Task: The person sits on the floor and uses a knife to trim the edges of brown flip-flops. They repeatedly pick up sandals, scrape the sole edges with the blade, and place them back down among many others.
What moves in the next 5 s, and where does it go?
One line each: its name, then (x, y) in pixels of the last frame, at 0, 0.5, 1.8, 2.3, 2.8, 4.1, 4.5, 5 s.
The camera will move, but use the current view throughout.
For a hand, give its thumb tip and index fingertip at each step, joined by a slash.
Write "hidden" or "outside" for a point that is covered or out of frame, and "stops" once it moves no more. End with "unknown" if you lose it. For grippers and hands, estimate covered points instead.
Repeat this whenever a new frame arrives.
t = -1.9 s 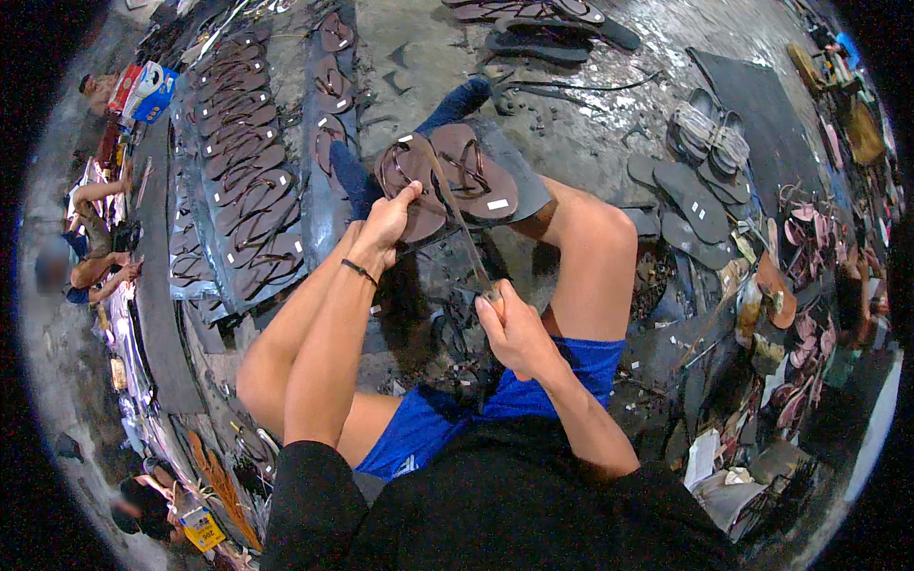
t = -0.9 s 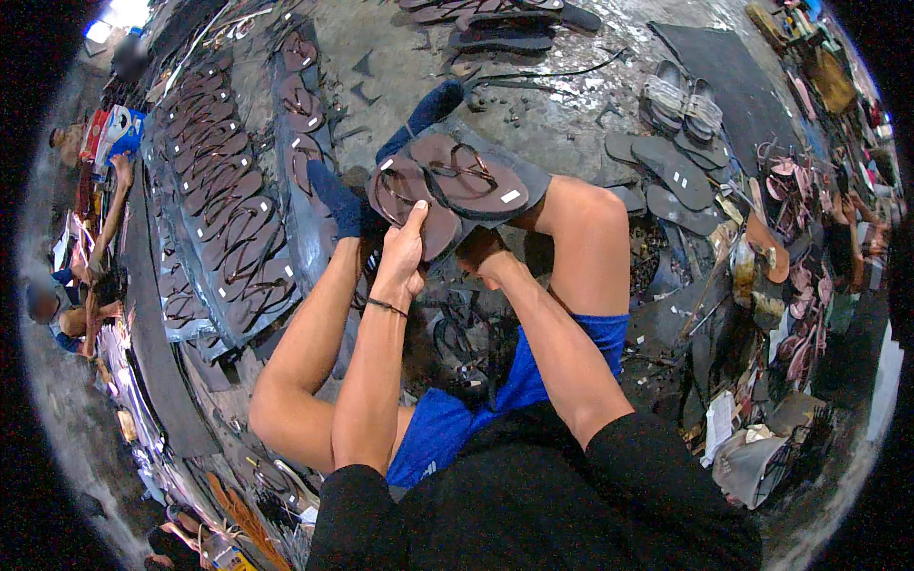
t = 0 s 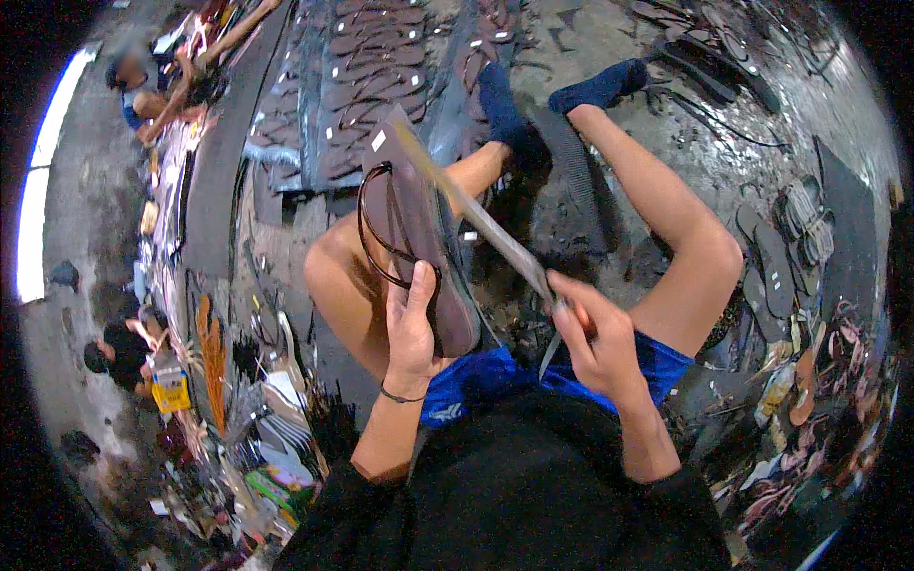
long curved knife: (503, 243) (470, 348) (474, 362) (455, 340) (420, 305) (500, 303) (522, 267) (480, 349)
brown flip-flop: (417, 236) (425, 283) (408, 377) (426, 387) (440, 399) (450, 290) (451, 325) (409, 392)
left hand: (417, 264)/(433, 252) (424, 321)/(433, 310) (328, 259)/(356, 250) (378, 306)/(377, 280) (438, 332)/(438, 312) (484, 346)/(478, 315) (497, 418)/(493, 371) (360, 297)/(386, 282)
right hand: (560, 310)/(556, 276) (538, 400)/(536, 369) (549, 414)/(552, 387) (531, 400)/(538, 367) (515, 346)/(519, 319) (558, 376)/(571, 351) (529, 306)/(530, 291) (555, 400)/(562, 375)

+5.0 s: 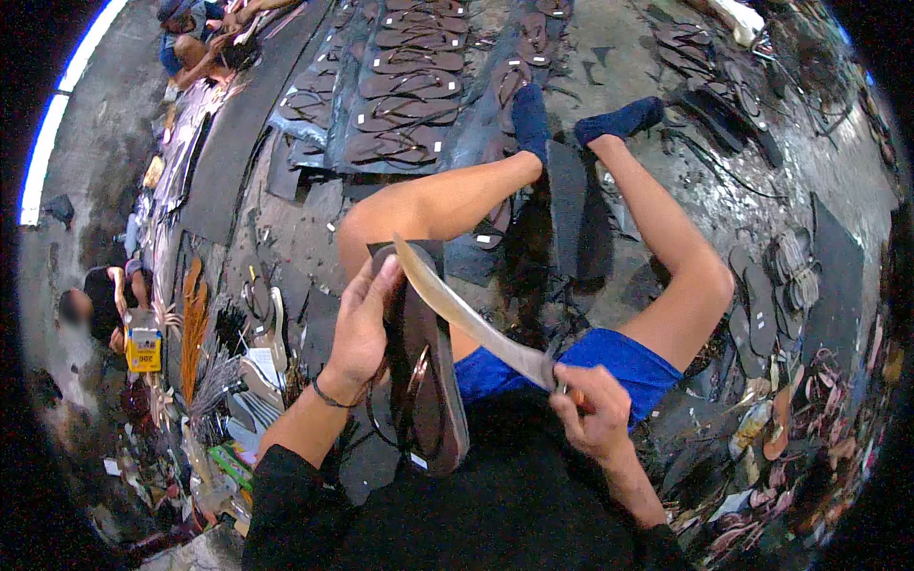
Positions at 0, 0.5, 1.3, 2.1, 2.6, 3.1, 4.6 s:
long curved knife: (488, 337) (471, 341) (454, 300) (530, 325) (490, 332) (720, 191) (682, 253)
brown flip-flop: (421, 364) (441, 380) (476, 388) (455, 259) (430, 291) (671, 121) hidden
brown flip-flop with wide rubber backing: (577, 210) (577, 210) (577, 210) (577, 210) (577, 210) (577, 210) (524, 268)
left hand: (390, 263)/(415, 255) (407, 305)/(426, 296) (502, 342)/(509, 315) (463, 268)/(485, 249) (446, 318)/(467, 312) (549, 238)/(543, 234) (503, 286)/(535, 277)
right hand: (555, 392)/(564, 368) (567, 390)/(581, 357) (549, 320)/(531, 296) (575, 389)/(591, 366) (541, 396)/(549, 374) (686, 216)/(662, 221) (661, 298)/(668, 272)

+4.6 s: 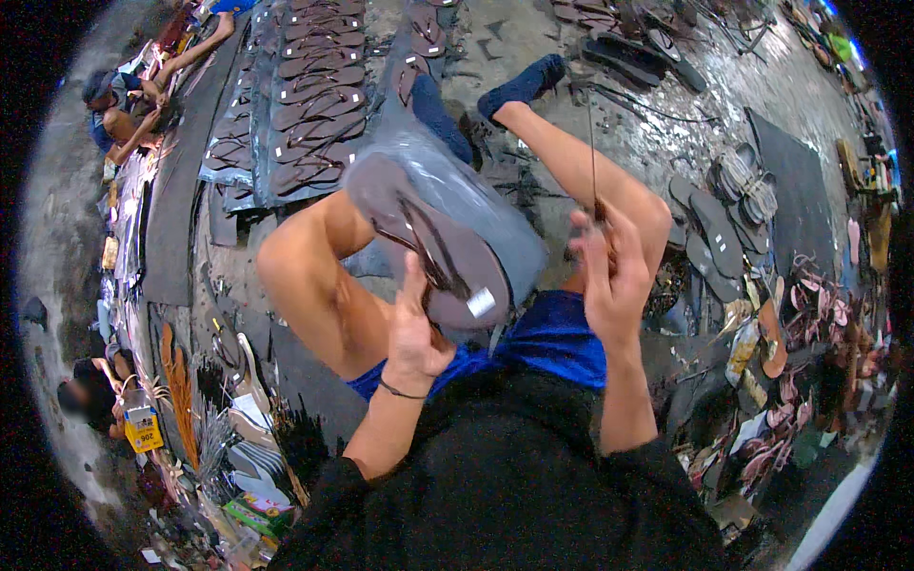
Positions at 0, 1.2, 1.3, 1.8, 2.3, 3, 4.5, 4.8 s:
long curved knife: (593, 186) (399, 278) (401, 271) (396, 286) (376, 270) (371, 147) (362, 289) (398, 237)
brown flip-flop with wide rubber backing: (433, 243) (383, 264) (384, 259) (384, 271) (376, 280) (390, 313) (366, 337) (336, 270)
left hand: (418, 266)/(451, 250) (368, 311)/(385, 279) (371, 306)/(385, 275) (362, 317)/(382, 291) (359, 309)/(388, 291) (389, 348)/(407, 333) (400, 319)/(397, 292) (382, 314)/(370, 276)
right hand: (582, 236)/(585, 209) (475, 334)/(481, 309) (471, 330)/(478, 305) (476, 343)/(480, 325) (458, 318)/(453, 288) (404, 170)/(403, 186) (456, 297)/(454, 274) (447, 276)/(400, 205)

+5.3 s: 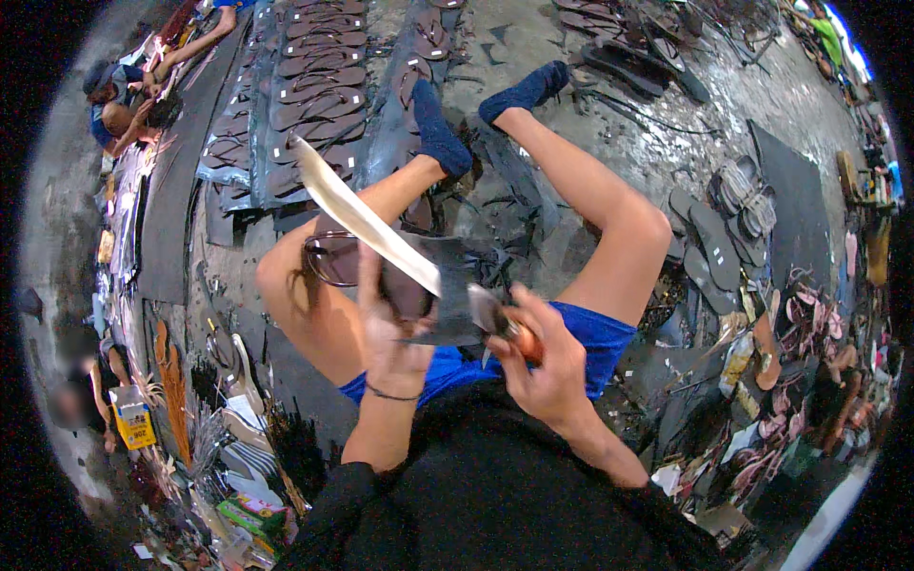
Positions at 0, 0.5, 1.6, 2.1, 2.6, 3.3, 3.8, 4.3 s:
long curved knife: (411, 263) (415, 313) (425, 375) (389, 325) (384, 283) (562, 204) (624, 301) (650, 350)
brown flip-flop with wide rubber backing: (364, 271) (390, 326) (363, 381) (387, 383) (409, 380) (469, 242) hidden hidden
rubber sheet with a row of flip-flops: (321, 93) (321, 93) (321, 93) (321, 93) (321, 93) (321, 93) (321, 93) (281, 31)
left hand: (369, 254)/(404, 237) (412, 335)/(420, 324) (295, 300)/(323, 292) (363, 328)/(361, 306) (410, 334)/(403, 301) (343, 207)/(330, 189) (310, 198)/(313, 206) (275, 142)/(284, 139)
right hand: (503, 340)/(524, 286) (487, 367)/(490, 343) (505, 421)/(507, 396) (488, 371)/(493, 341) (450, 292)/(445, 272) (542, 288)/(543, 279) (703, 259)/(712, 257) (696, 288)/(718, 290)

